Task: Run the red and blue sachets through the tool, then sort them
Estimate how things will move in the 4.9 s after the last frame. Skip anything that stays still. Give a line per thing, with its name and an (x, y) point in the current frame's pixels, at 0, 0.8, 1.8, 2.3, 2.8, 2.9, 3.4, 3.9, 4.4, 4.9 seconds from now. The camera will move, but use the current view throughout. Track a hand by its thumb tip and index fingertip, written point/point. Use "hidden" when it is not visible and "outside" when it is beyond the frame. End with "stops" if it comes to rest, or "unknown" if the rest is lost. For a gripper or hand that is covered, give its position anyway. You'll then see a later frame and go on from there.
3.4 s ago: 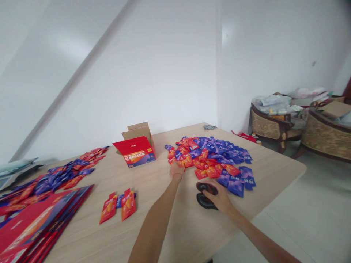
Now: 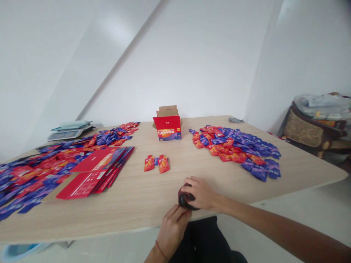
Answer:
black handheld pressing tool: (186, 198) (187, 200) (234, 180) (235, 180) (235, 180) (235, 179) (236, 179) (235, 178) (235, 179) (233, 178)
red sachet: (185, 199) (185, 202) (192, 191) (185, 165) (177, 165) stops
red sachet: hidden hidden hidden hidden hidden hidden (216, 146) (211, 145) (199, 181) (197, 187)
left hand: (189, 218)/(193, 215) (188, 218)/(193, 217) (195, 201)/(188, 184) (177, 169)/(187, 158) (181, 161)/(191, 152) (192, 156)/(200, 149) (217, 149)/(222, 148) (215, 151)/(214, 147) (198, 177)/(196, 178) (194, 192)/(195, 191)
right hand: (187, 201)/(183, 195) (186, 201)/(182, 197) (232, 174)/(231, 171) (232, 175)/(231, 171) (233, 174)/(231, 170) (233, 174)/(231, 170) (233, 173)/(231, 169) stops

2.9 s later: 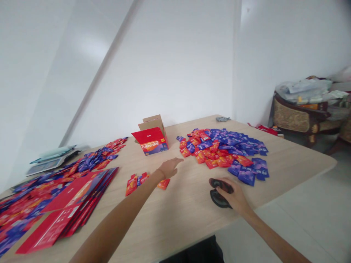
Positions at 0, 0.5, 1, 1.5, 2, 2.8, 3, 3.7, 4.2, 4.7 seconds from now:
black handheld pressing tool: (220, 193) (221, 192) (220, 192) (221, 193) (218, 191) (184, 188) (179, 193) (189, 184) (204, 185) (179, 216)
red sachet: hidden (202, 154) (196, 154) (183, 201) (180, 210) (175, 213) (176, 214) (176, 215) (171, 221) (173, 225)
left hand: (175, 171)/(183, 161) (203, 157)/(208, 154) (200, 160)/(199, 155) (182, 197)/(181, 197) (176, 217)/(178, 216) (175, 248)/(182, 239) (175, 248)/(182, 238) (180, 253)/(182, 240) (162, 237)/(162, 233) (167, 251)/(173, 244)
right hand: (217, 187)/(216, 181) (217, 186)/(215, 181) (217, 185)/(215, 181) (217, 187)/(216, 182) (214, 186)/(215, 181) (185, 188)/(181, 184) (180, 193)/(174, 186) (189, 180)/(187, 175) (202, 182)/(201, 174) (178, 215)/(172, 205)

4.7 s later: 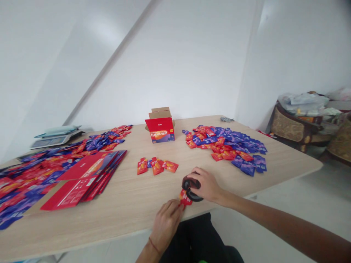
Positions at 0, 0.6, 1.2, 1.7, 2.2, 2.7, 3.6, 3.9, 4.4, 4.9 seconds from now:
black handheld pressing tool: (192, 188) (195, 173) (189, 186) (212, 169) (235, 177) (236, 178) (236, 178) (236, 178) (234, 177) (233, 176)
red sachet: (187, 195) (188, 193) (186, 195) (189, 192) (192, 190) (194, 181) (178, 166) (173, 162) stops
left hand: (182, 213)/(187, 209) (181, 213)/(187, 209) (181, 213)/(188, 207) (181, 213)/(187, 209) (192, 200)/(184, 186) (187, 192)/(189, 175) (171, 171)/(176, 162) (169, 166)/(177, 156) (195, 153)/(194, 150) (197, 143)/(195, 140)
right hand: (191, 188)/(186, 181) (196, 173)/(192, 167) (188, 185)/(186, 180) (212, 168)/(209, 162) (232, 173)/(231, 168) (233, 174)/(232, 168) (232, 173)/(232, 168) (233, 173)/(232, 168) (232, 172)/(230, 168) (231, 171)/(229, 166)

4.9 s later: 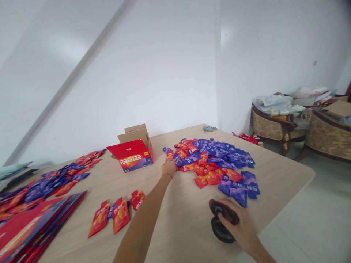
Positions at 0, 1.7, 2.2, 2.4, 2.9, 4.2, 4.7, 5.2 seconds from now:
black handheld pressing tool: (223, 220) (226, 222) (212, 224) outside (178, 225) (179, 216) (192, 227) (161, 250)
blue sachet: (171, 157) (164, 236) (159, 257) outside outside outside outside outside
left hand: (178, 166)/(176, 162) (162, 218)/(169, 215) outside outside outside outside outside outside
right hand: (219, 212)/(216, 202) (221, 215)/(220, 204) (208, 218)/(205, 206) (170, 261)/(161, 243) (176, 226)/(172, 218) (179, 212)/(174, 202) (190, 223)/(186, 208) (162, 247)/(154, 231)

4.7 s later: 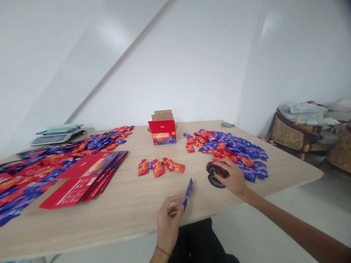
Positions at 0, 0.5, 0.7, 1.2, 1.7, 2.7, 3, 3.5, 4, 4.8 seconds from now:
black handheld pressing tool: (217, 175) (197, 180) (183, 195) (192, 180) (179, 205) (224, 182) (231, 183) stops
blue sachet: (188, 194) (186, 197) (183, 204) (186, 198) (186, 197) (187, 194) (190, 191) (159, 178) (150, 172) (150, 173)
left hand: (182, 206)/(181, 202) (183, 219)/(186, 216) (182, 225)/(187, 218) (181, 226)/(186, 218) (181, 226)/(186, 221) (190, 200)/(183, 189) (192, 199)/(188, 189) (157, 178)/(169, 171) (146, 172)/(150, 161) (177, 176)/(181, 171)
right hand: (216, 172)/(214, 164) (197, 179)/(193, 171) (183, 195)/(179, 187) (192, 178)/(188, 174) (178, 205)/(175, 198) (222, 176)/(222, 173) (228, 178)/(227, 174) stops

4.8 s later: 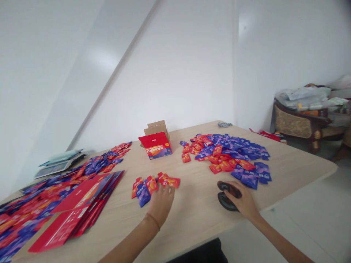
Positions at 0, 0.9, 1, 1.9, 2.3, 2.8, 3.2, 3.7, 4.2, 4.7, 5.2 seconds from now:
black handheld pressing tool: (229, 196) (228, 195) (228, 195) (229, 196) (229, 196) (216, 196) (184, 232) (196, 196) (187, 220) (194, 194) (209, 187)
red sachet: (186, 158) (184, 156) (184, 156) (190, 209) (189, 210) (189, 221) (188, 221) (187, 222) (186, 234) (189, 220) (180, 223)
right hand: (225, 190)/(224, 184) (225, 188)/(224, 182) (225, 189)/(224, 183) (225, 190)/(225, 184) (225, 190)/(226, 184) (214, 193)/(212, 185) (184, 230)/(179, 221) (197, 193)/(191, 188) (186, 220)/(181, 214) (194, 192)/(190, 188) (206, 184)/(203, 175)

